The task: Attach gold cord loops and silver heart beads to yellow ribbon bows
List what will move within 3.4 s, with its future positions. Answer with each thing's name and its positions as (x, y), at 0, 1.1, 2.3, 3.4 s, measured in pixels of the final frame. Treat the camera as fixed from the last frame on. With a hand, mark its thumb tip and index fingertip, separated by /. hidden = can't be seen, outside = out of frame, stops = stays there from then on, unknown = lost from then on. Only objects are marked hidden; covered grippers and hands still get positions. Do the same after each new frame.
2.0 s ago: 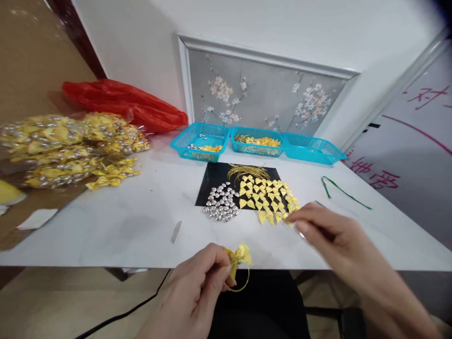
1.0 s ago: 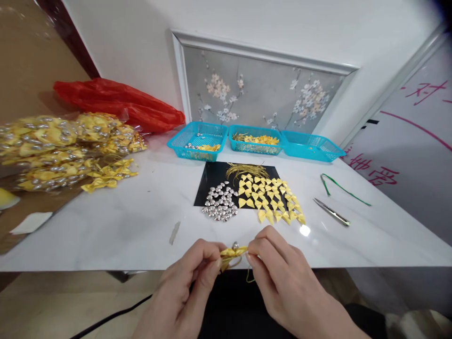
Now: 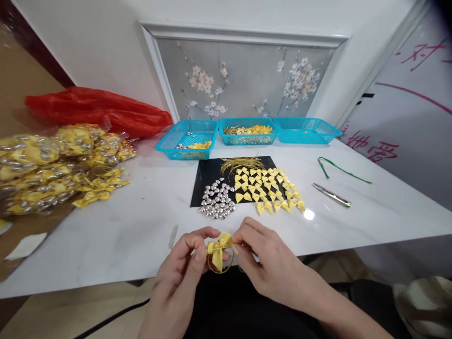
yellow ribbon bow with gold loop and bead: (219, 248) (210, 249) (204, 260) (230, 233)
metal thread snips: (333, 196) (333, 196) (333, 196) (324, 188)
needle with yellow thread: hidden (222, 263) (262, 274) hidden
left hand: (206, 242)/(210, 257) (209, 248)/(196, 238) (189, 257)/(186, 252) (225, 236)/(225, 212)
right hand: (240, 247)/(238, 257) (232, 258)/(236, 272) (261, 238)/(273, 259) (321, 184)/(323, 179)

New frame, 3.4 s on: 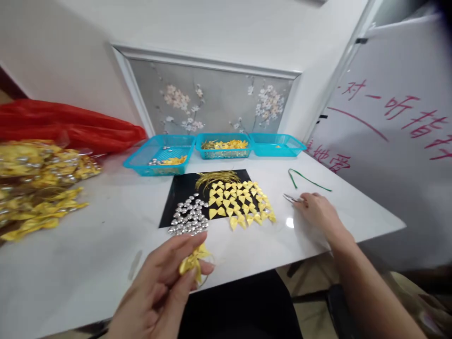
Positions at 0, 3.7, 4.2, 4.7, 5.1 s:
yellow ribbon bow with gold loop and bead: (196, 259) (209, 273) (208, 260) (204, 277) (195, 272)
metal thread snips: (295, 201) (296, 215) stops
left hand: (189, 264)/(192, 236) (200, 285)/(197, 243) unknown
right hand: (292, 197)/(295, 192) (214, 259)/(222, 279) (226, 262)/(220, 275) (212, 267)/(221, 281) (218, 292)/(211, 278)

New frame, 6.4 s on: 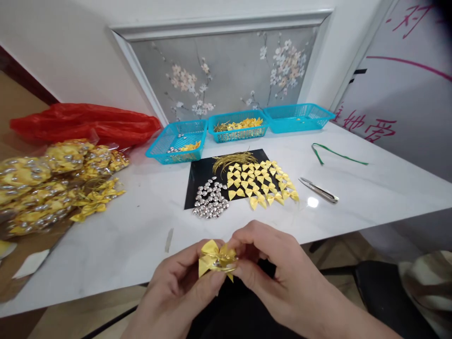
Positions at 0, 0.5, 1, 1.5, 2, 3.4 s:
yellow ribbon bow with gold loop and bead: (217, 259) (216, 256) (217, 257) (221, 259) (221, 268) (200, 264)
left hand: (234, 265)/(230, 250) (223, 260)/(227, 245) (221, 259)/(226, 257) (219, 257)/(235, 257) (219, 258)/(220, 303) (201, 272)/(202, 263)
right hand: (236, 264)/(229, 262) (233, 257)/(231, 267) (229, 265)/(216, 257) (231, 256)/(218, 263) (230, 270)/(223, 304) (200, 252)/(214, 262)

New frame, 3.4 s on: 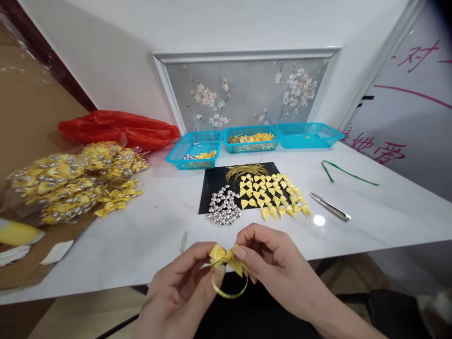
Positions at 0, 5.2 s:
yellow ribbon bow with gold loop and bead: (227, 259) (65, 231)
left hand: (229, 265)/(226, 259) (53, 281)/(21, 278)

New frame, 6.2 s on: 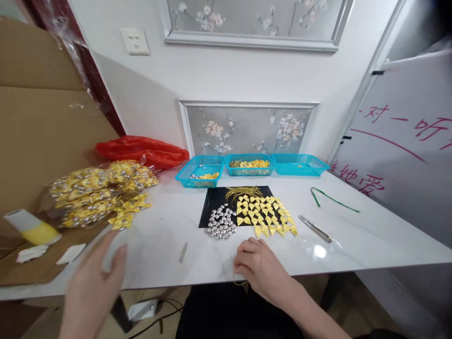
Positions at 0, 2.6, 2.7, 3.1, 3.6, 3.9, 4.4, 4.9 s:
needle with yellow thread: (239, 280) (237, 272) (237, 272) (240, 277) (254, 245) (292, 240) (351, 260) (423, 285)
right hand: (240, 262)/(237, 271) (245, 268)/(242, 281) (245, 269)/(242, 281) (256, 265)/(254, 279) (307, 238)/(299, 241) (387, 232)/(388, 233) unknown

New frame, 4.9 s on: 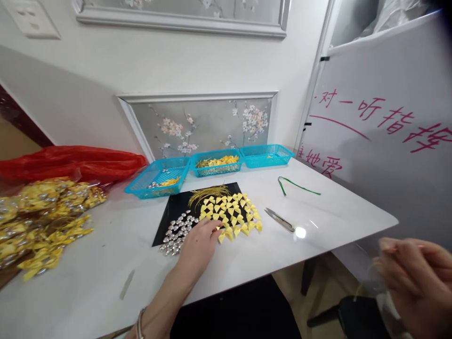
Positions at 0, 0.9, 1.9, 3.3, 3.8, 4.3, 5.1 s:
plain yellow ribbon bow: (225, 233) (215, 271) (182, 297) (185, 298) (184, 285) (185, 286) (186, 295)
needle with yellow thread: (370, 273) hidden (192, 296) (191, 300) (184, 289) (186, 288) (191, 291)
left hand: (226, 231)/(224, 222) (211, 269)/(213, 274) (174, 296)/(173, 286) (181, 291)/(178, 285) (182, 295)/(180, 278) (183, 287)/(180, 282) (175, 290)/(176, 294)
right hand: (390, 243)/(391, 251) (218, 267)/(221, 275) (203, 291)/(195, 282) (201, 299)/(183, 309) (197, 294)/(178, 297) (199, 293)/(182, 298) (209, 288)/(189, 293)

